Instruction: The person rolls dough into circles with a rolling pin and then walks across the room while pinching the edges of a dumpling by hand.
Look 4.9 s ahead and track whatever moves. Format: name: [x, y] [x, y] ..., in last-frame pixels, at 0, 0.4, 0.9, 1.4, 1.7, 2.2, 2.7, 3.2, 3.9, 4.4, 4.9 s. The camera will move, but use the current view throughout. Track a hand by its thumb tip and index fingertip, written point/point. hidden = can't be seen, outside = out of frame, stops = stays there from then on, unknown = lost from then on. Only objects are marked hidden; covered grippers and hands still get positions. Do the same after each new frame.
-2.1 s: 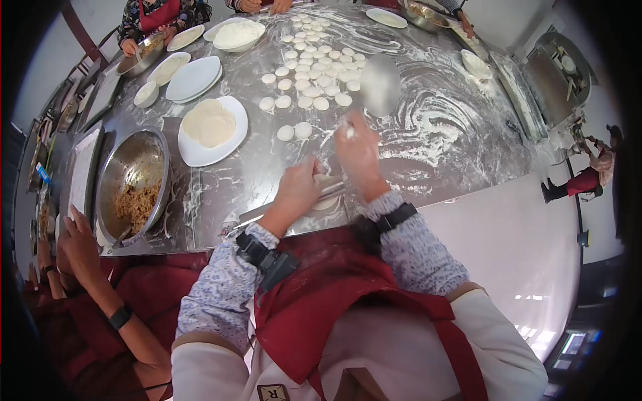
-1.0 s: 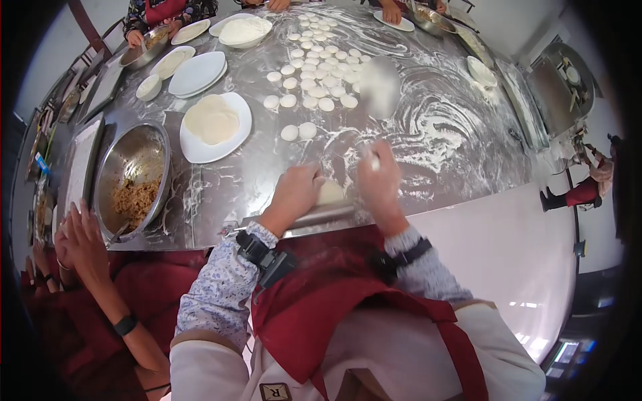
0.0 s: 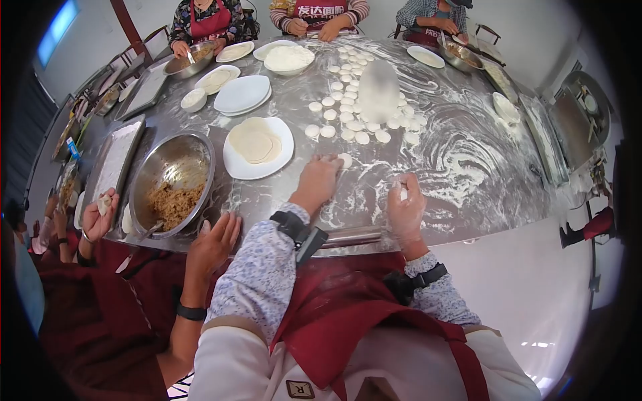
steel rolling pin with handle: [336, 238] [334, 241] [338, 227] [341, 238] [328, 222] [333, 224] [339, 240] [344, 246] [331, 224] [333, 226] [339, 234]
round dough piece: [325, 161] [332, 211] [359, 207] [361, 220] [361, 216] [361, 209] [359, 220] [355, 224] [358, 225] [360, 226] [363, 218]
left hand: [332, 168]/[337, 159] [335, 206]/[328, 200] [358, 205]/[355, 204] [357, 206]/[356, 201] [359, 199]/[356, 198] [356, 198]/[356, 197] [354, 207]/[351, 204] [348, 210]/[350, 206] [358, 202]/[357, 199] [358, 199]/[358, 194] [356, 204]/[354, 201]
right hand: [396, 185]/[398, 180] [397, 190]/[399, 185] [388, 170]/[390, 167] [394, 185]/[397, 183] [376, 153]/[381, 151] [385, 166]/[388, 162] [394, 185]/[397, 183] [400, 195]/[404, 192] [380, 159]/[385, 156] [384, 161]/[387, 160] [391, 177]/[394, 176]

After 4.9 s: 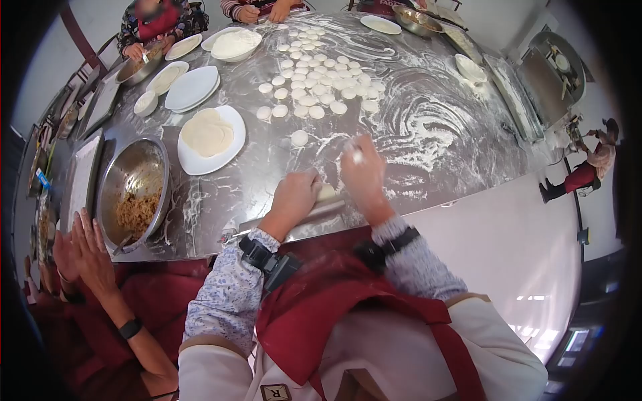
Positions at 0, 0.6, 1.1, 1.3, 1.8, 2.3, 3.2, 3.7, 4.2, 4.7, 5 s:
steel rolling pin with handle: [301, 217] [299, 229] [305, 221] [306, 221] [302, 222] [293, 207] [293, 207] [289, 205] [291, 208] [299, 213] [290, 207]
round dough piece: [325, 195] [303, 192] [210, 135] stops
round dough piece: [299, 138] [299, 138] [302, 132] [307, 150] [321, 199] hidden hidden hidden [323, 187] [327, 191] [322, 203]
left hand: [316, 182]/[313, 179] [294, 179]/[295, 171] [303, 138]/[308, 129] [304, 173]/[307, 167] [317, 191]/[315, 184] [313, 184]/[311, 178] [316, 181]/[315, 178] [318, 175]/[317, 172] [315, 174]/[316, 171] [316, 180]/[316, 175] [319, 180]/[319, 175]
right hand: [347, 149]/[351, 147] [359, 166]/[361, 164] [354, 156]/[357, 154] [355, 157]/[358, 155] [350, 156]/[354, 151] [338, 135]/[342, 134] [337, 133]/[342, 130] [330, 127]/[335, 125] [335, 131]/[340, 130] [346, 146]/[349, 144] [336, 134]/[341, 131]

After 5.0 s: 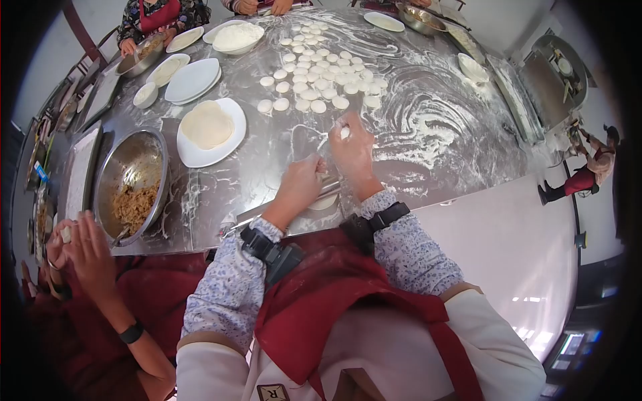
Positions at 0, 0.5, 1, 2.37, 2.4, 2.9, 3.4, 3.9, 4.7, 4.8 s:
steel rolling pin with handle: [291, 202] [291, 203] [296, 208] [301, 215] [301, 215] [302, 214] [293, 200] [289, 198] [290, 199] [296, 203]
round dough piece: [323, 197] [324, 182] [324, 188] [210, 126] stops
round dough piece: [265, 105] [265, 105] [265, 105] hidden hidden [325, 193] hidden hidden [320, 193] [323, 177]
left hand: [320, 174]/[320, 169] [317, 176]/[319, 170] [318, 177]/[318, 172] [295, 158]/[293, 152] [300, 168]/[298, 163] [317, 185]/[317, 181] [324, 173]/[319, 171] [318, 167]/[313, 166] stops
right hand: [339, 128]/[344, 126] [337, 128]/[342, 126] [347, 141]/[352, 138] [358, 157]/[360, 153] [358, 157]/[360, 153] [350, 147]/[355, 144] [335, 125]/[340, 122] [333, 123]/[338, 121] [335, 124]/[338, 121] [337, 128]/[342, 126]

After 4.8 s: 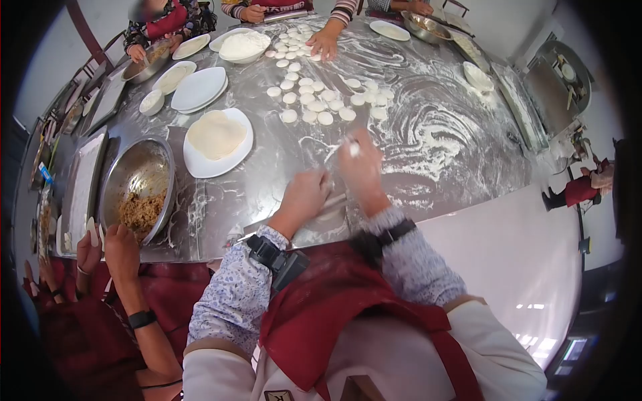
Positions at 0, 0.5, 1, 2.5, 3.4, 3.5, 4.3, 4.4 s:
steel rolling pin with handle: [303, 217] [306, 220] [316, 232] [312, 234] [311, 229] [310, 235] [302, 234] [304, 231]
round dough piece: [330, 190] [330, 197] [344, 173] [323, 205] [328, 205] [326, 208] [208, 135] [208, 135]
left hand: [323, 183]/[321, 181] [323, 188]/[322, 183] [336, 170]/[331, 169] [315, 189]/[313, 186] [318, 194]/[317, 189] [317, 197]/[315, 192] [253, 125]/[247, 108] [287, 121]/[286, 103]
right hand: [344, 142]/[349, 140] [352, 152]/[356, 150] [366, 173]/[371, 170] stops

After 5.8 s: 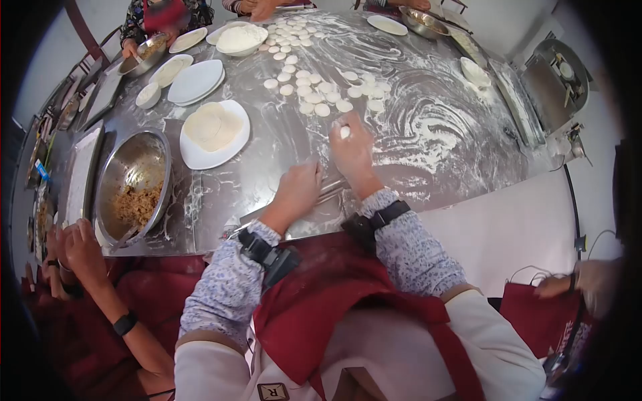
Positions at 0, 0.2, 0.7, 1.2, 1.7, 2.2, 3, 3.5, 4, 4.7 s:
steel rolling pin with handle: [294, 203] [310, 224] [309, 220] [307, 212] [309, 217] [303, 208] [310, 224] [304, 215] [296, 205] [300, 226]
round dough piece: hidden [326, 200] [327, 199] [325, 196] [324, 197] [323, 191] [323, 198] [327, 193] [328, 185] [327, 197]
left hand: [320, 174]/[316, 173] [318, 186]/[316, 182] [313, 191]/[313, 187] [313, 186]/[316, 182] [313, 189]/[312, 185] [317, 185]/[316, 180] [311, 186]/[312, 181] [317, 184]/[318, 180] [321, 178]/[322, 170] [316, 190]/[316, 178]
right hand: [339, 128]/[344, 126] [360, 158]/[365, 156] [360, 159]/[364, 160] [352, 148]/[356, 145] [356, 154]/[360, 152] [348, 140]/[353, 138] [361, 163]/[367, 161] [353, 149]/[357, 147] [340, 130]/[347, 129] [365, 168]/[367, 164]

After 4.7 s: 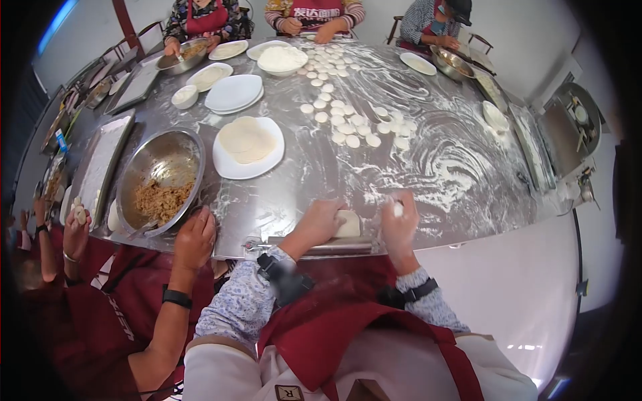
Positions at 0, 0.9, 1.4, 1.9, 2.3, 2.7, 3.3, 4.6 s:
steel rolling pin with handle: [323, 247] [321, 244] [320, 238] [313, 229] [323, 235] [322, 241] [322, 248] [315, 224]
round dough piece: [346, 224] [249, 142] stops
round dough piece: hidden hidden hidden hidden hidden hidden [315, 213] [349, 223]
left hand: [341, 215]/[343, 205] [348, 254]/[356, 223] [350, 250]/[353, 217] [343, 207]/[348, 191] [333, 210]/[337, 200] [323, 215]/[328, 206] [317, 214]/[315, 205] [351, 207]/[346, 201]
right hand: [389, 200]/[392, 198] [426, 145]/[428, 131] [396, 147]/[387, 125] [382, 177]/[365, 170] [382, 191]/[381, 188] [382, 192]/[383, 191] [388, 199]/[389, 198] [368, 161]/[374, 160]

